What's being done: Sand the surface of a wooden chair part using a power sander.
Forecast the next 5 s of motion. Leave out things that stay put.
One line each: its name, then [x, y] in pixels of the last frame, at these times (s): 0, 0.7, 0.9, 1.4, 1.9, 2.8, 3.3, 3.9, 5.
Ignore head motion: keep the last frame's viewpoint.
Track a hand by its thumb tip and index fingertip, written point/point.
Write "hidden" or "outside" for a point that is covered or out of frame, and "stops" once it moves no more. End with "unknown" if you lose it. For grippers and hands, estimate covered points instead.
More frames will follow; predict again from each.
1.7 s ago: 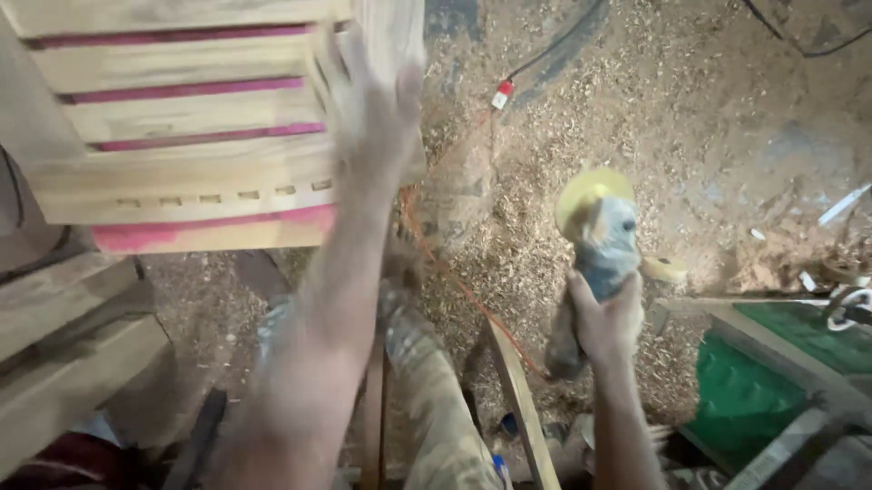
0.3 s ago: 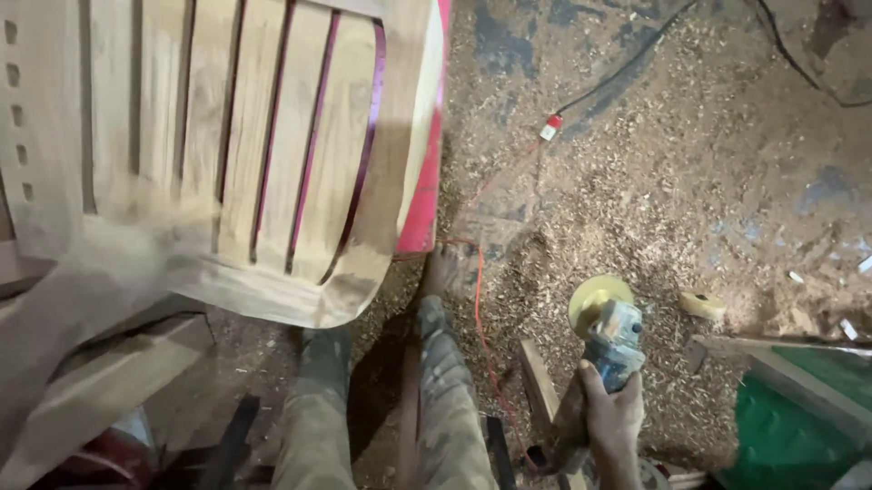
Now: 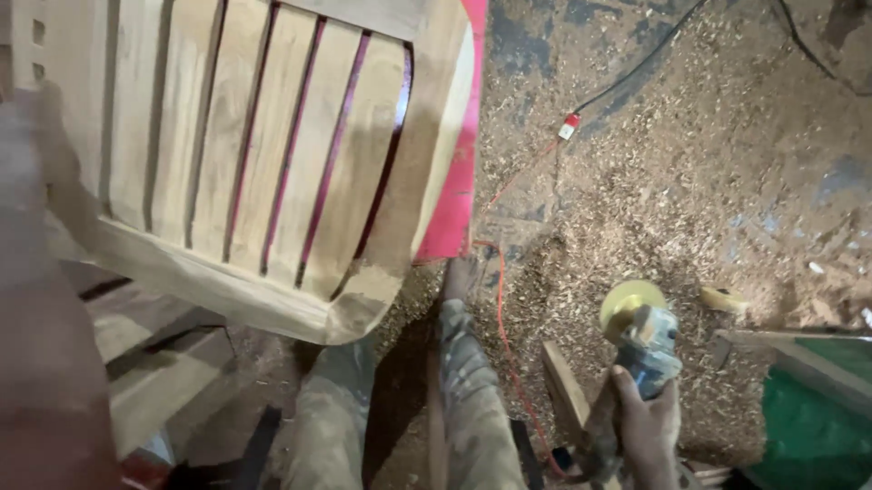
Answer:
light wooden slatted chair seat: [295, 130] [373, 93] [351, 87] [297, 106] [302, 101] [283, 102] stops
power sander with yellow disc: [643, 357] [615, 429] [610, 421] [626, 379] [629, 348] [188, 290] [160, 280] [330, 272] [330, 261]
right hand: [616, 373]/[645, 376] [596, 434]/[608, 442] [587, 433]/[605, 442] [597, 397]/[625, 398] [598, 369]/[637, 368] [182, 339]/[220, 298] [144, 327]/[191, 287] [313, 316]/[355, 289] [327, 301]/[360, 267]

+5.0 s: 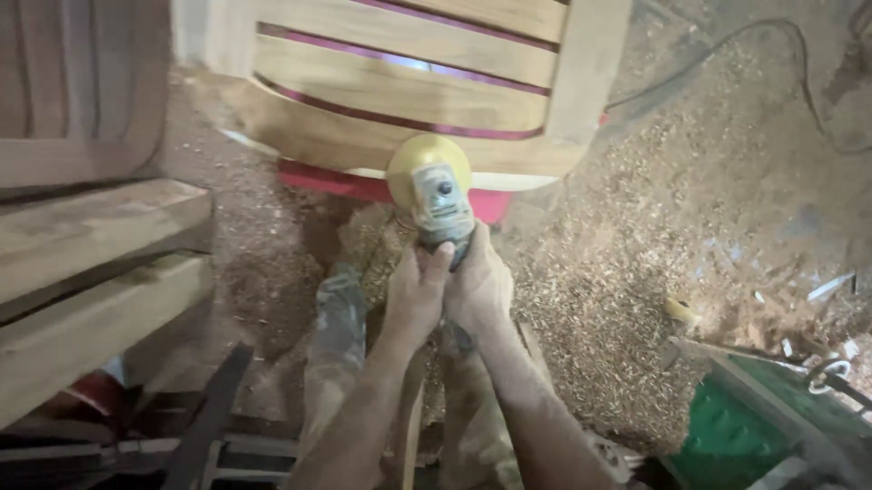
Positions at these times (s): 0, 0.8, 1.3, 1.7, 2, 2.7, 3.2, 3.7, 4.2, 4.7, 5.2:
power sander with yellow disc: [440, 208] [270, 163] [451, 202] [577, 210] [662, 210] [558, 202] [477, 206] [364, 203] [158, 164] [255, 202] [211, 191]
left hand: [448, 250]/[437, 247] [271, 204]/[281, 201] [457, 241]/[448, 233] [580, 244]/[557, 239] [658, 243]/[626, 247] [563, 241]/[527, 238] [480, 248]/[447, 239] [367, 247]/[338, 244] [194, 218]/[189, 239] [257, 251]/[259, 261] [224, 234]/[236, 237]
right hand: [437, 248]/[468, 222] [269, 209]/[313, 189] [433, 245]/[479, 220] [557, 245]/[592, 235] [630, 234]/[655, 242] [529, 237]/[564, 234] [446, 245]/[483, 239] [332, 245]/[386, 223] [184, 215]/[231, 197] [224, 254]/[289, 223] [192, 242]/[254, 197]

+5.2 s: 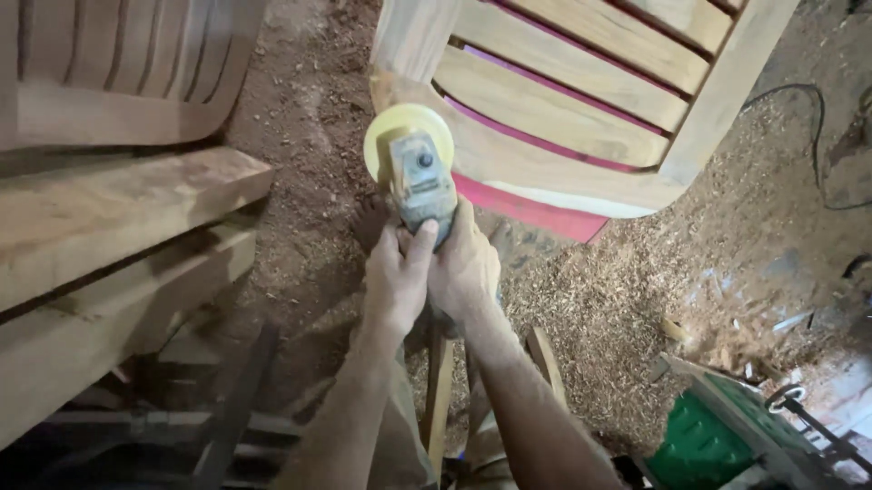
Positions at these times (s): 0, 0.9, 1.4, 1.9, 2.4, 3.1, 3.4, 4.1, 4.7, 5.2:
power sander with yellow disc: [420, 181] [566, 244] [653, 265] [762, 266] [648, 260] [471, 183] [453, 152] [653, 247] [729, 258] [551, 209]
left hand: [432, 222]/[416, 225] [579, 283]/[554, 276] [667, 303]/[629, 293] [771, 301]/[733, 300] [673, 293]/[640, 282] [493, 222]/[482, 225] [468, 201]/[452, 199] [668, 281]/[631, 259] [740, 294]/[701, 277] [571, 244]/[551, 243]
right hand: [407, 226]/[454, 191] [551, 288]/[588, 258] [642, 303]/[671, 279] [737, 292]/[752, 291] [648, 297]/[676, 261] [474, 229]/[508, 190] [451, 206]/[488, 179] [648, 282]/[674, 257] [718, 288]/[741, 282] [558, 250]/[586, 220]

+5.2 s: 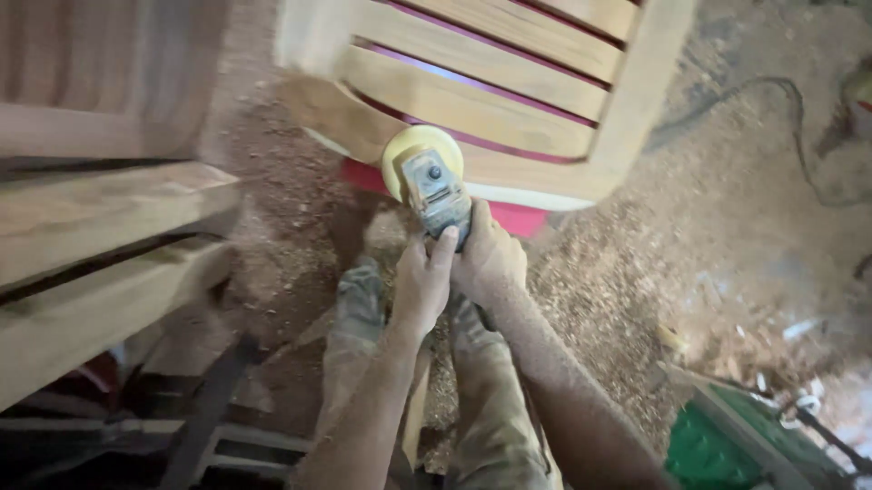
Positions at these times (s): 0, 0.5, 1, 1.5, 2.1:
power sander with yellow disc: [435, 195] [297, 124] [468, 203] [630, 229] [693, 279]
left hand: [453, 230]/[445, 231] [312, 168]/[319, 178] [483, 244]/[471, 231] [643, 268]/[616, 261] [504, 172]/[487, 109]
right hand: [440, 236]/[473, 204] [297, 176]/[345, 150] [464, 247]/[498, 218] [614, 270]/[645, 254] [668, 298]/[693, 299]

